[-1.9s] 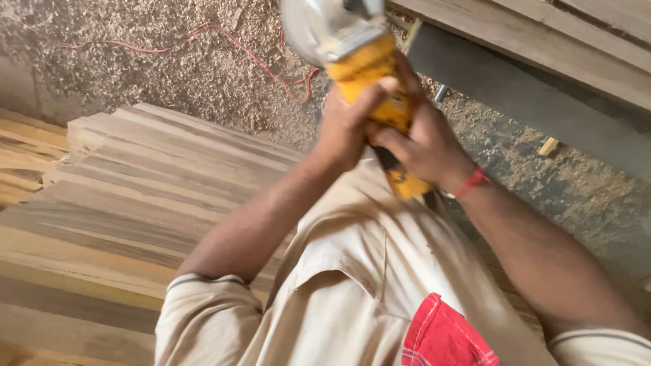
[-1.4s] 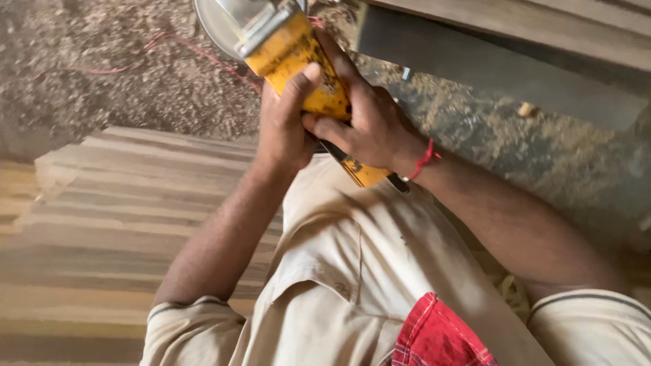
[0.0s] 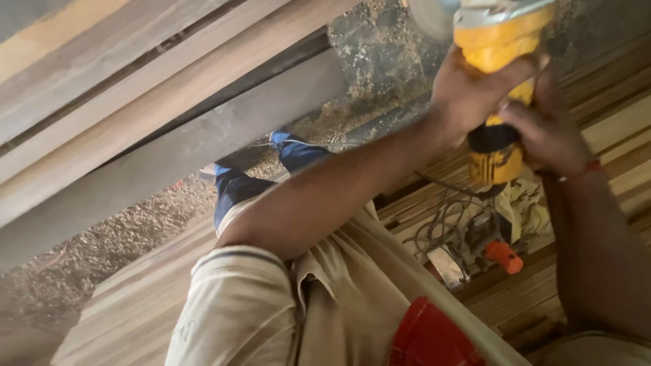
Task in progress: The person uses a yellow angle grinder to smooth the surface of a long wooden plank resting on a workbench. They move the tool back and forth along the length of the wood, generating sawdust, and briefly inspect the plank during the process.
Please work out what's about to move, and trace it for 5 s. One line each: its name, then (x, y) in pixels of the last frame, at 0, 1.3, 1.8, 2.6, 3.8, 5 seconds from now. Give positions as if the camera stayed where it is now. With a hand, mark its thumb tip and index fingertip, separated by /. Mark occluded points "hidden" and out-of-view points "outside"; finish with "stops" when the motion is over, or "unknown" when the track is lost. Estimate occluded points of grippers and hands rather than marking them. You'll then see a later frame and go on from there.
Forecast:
yellow angle grinder: (498, 56) (49, 278) outside (66, 285) (500, 105) (526, 93)
left hand: (540, 66)/(521, 50) (68, 293)/(67, 260) outside (84, 303)/(90, 266) (530, 124)/(511, 101) (558, 112)/(532, 92)
right hand: (498, 104)/(501, 50) (108, 308)/(49, 254) outside (110, 325)/(72, 258) (496, 151)/(503, 106) (521, 145)/(530, 96)

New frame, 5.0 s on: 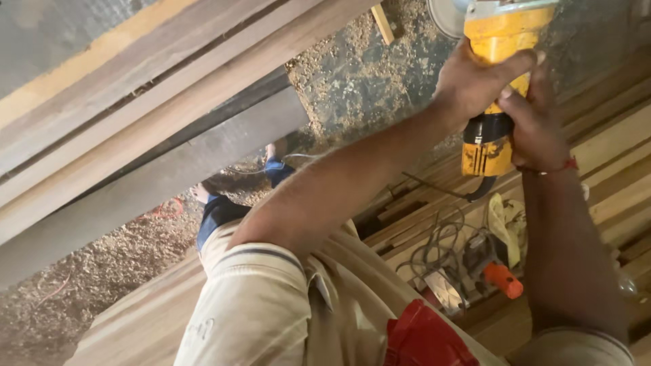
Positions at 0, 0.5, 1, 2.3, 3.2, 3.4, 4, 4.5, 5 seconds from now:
yellow angle grinder: (501, 46) (340, 124) (66, 267) outside (83, 265) (159, 227) (393, 109) (528, 36) (396, 104)
left hand: (535, 60)/(511, 49) (371, 143)/(357, 110) (92, 276)/(89, 247) outside (99, 282)/(98, 251) (182, 243)/(180, 208) (428, 123)/(408, 91) (568, 37)/(526, 22) (433, 121)/(412, 91)
right hand: (499, 93)/(505, 47) (360, 174)/(361, 109) (103, 308)/(66, 243) outside (148, 310)/(76, 261) (207, 284)/(153, 224) (392, 177)/(402, 105) (503, 104)/(534, 40) (402, 177)/(419, 102)

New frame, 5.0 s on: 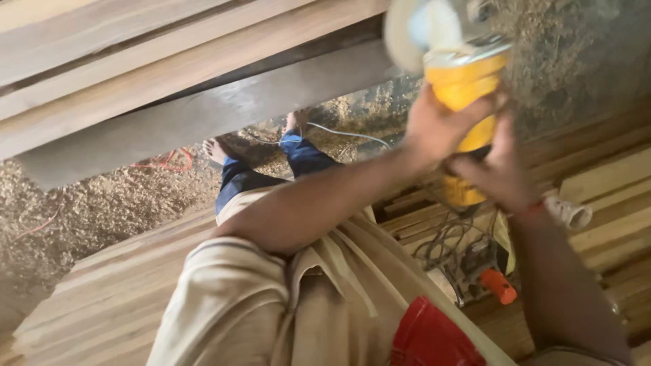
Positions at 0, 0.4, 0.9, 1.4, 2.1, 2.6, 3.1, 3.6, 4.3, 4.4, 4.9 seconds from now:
yellow angle grinder: (463, 81) (216, 144) outside outside (376, 120) (545, 78) (468, 96) (150, 193) outside (8, 268) outside
left hand: (497, 104)/(476, 76) (242, 159)/(234, 128) outside/(3, 191) outside (406, 141)/(396, 113) (577, 94)/(548, 77) (497, 117)/(472, 90) (177, 207)/(172, 176) outside (24, 281)/(29, 242) outside
right hand: (450, 155)/(488, 82) (256, 209)/(244, 125) (56, 260)/outside (58, 265)/outside (365, 190)/(391, 119) (519, 138)/(553, 88) (450, 164)/(486, 102) (197, 250)/(166, 173) (30, 323)/outside (42, 315)/(8, 249) (20, 300)/outside

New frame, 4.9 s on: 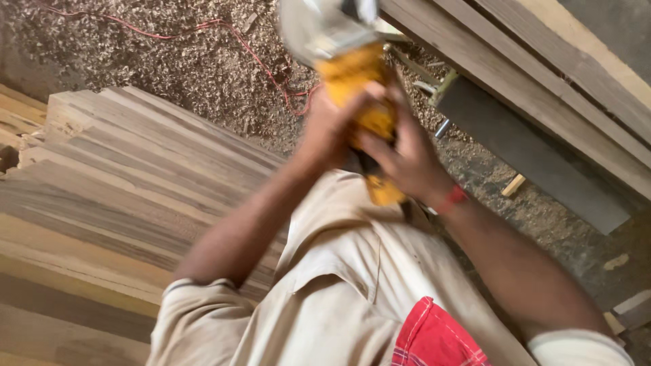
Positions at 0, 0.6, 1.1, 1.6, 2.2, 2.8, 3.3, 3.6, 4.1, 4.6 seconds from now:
yellow angle grinder: (352, 73) (457, 97) (620, 214) outside outside (500, 157) (473, 123) (604, 221) outside outside
left hand: (370, 93)/(369, 68) (474, 125)/(474, 108) (636, 245)/(625, 226) outside outside (519, 178)/(514, 155) (491, 148)/(487, 129) (615, 248)/(609, 229) outside outside
right hand: (360, 136)/(382, 71) (450, 168)/(500, 104) (615, 264)/outside outside outside (488, 206)/(531, 152) (459, 186)/(505, 131) (595, 265)/(632, 229) outside outside

